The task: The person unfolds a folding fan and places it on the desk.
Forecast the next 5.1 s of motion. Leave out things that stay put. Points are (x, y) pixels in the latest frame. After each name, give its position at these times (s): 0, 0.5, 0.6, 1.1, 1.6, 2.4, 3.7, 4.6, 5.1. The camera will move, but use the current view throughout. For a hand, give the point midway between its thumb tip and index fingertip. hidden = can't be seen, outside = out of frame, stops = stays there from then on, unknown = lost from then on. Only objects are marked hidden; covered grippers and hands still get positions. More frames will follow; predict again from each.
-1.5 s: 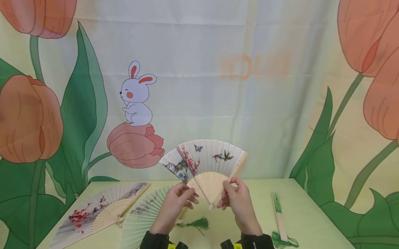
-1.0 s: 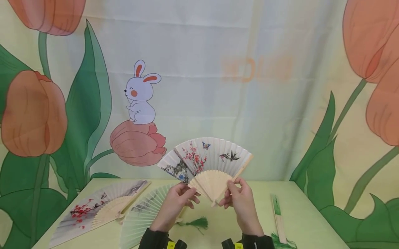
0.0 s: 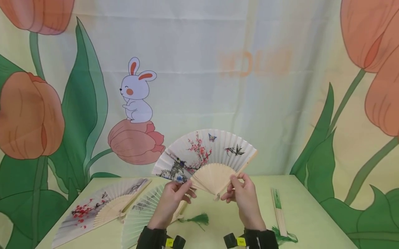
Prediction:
white folding fan with birds and blossoms: (208, 160) (216, 158) (218, 156) (230, 155) (237, 168) (233, 191) (228, 200) stops
left hand: (194, 183) (188, 179) (185, 178) (178, 179) (190, 192) (197, 221) (191, 224) (210, 218) (218, 224)
right hand: (231, 175) (238, 174) (240, 174) (251, 175) (257, 182) (254, 197) (251, 197) (268, 202) (272, 212)

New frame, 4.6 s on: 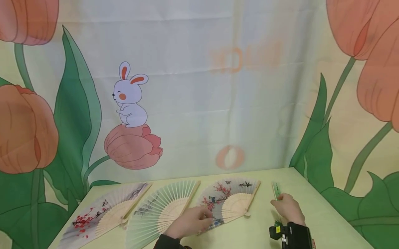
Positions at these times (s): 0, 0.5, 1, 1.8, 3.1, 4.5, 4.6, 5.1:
green folding fan with branch print and tassel: (279, 201) (278, 203) (265, 193) (239, 173) (192, 190) (193, 177) (193, 176) (194, 173)
left hand: (213, 217) (221, 223) (224, 223) (221, 198) (195, 186) (190, 185) (189, 184) (186, 182)
right hand: (270, 197) (274, 206) unknown

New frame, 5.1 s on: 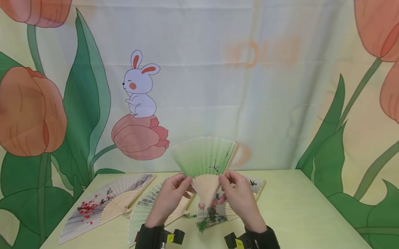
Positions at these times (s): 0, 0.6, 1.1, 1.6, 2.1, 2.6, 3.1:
green folding fan with branch print and tassel: (205, 170) (206, 162) (209, 156) (214, 149) (221, 143) (218, 142) hidden
left hand: (193, 178) (190, 174) (188, 171) (190, 172) (196, 173) (196, 173) unknown
right hand: (219, 177) (227, 171) (233, 169) (243, 165) (253, 165) (250, 167) unknown

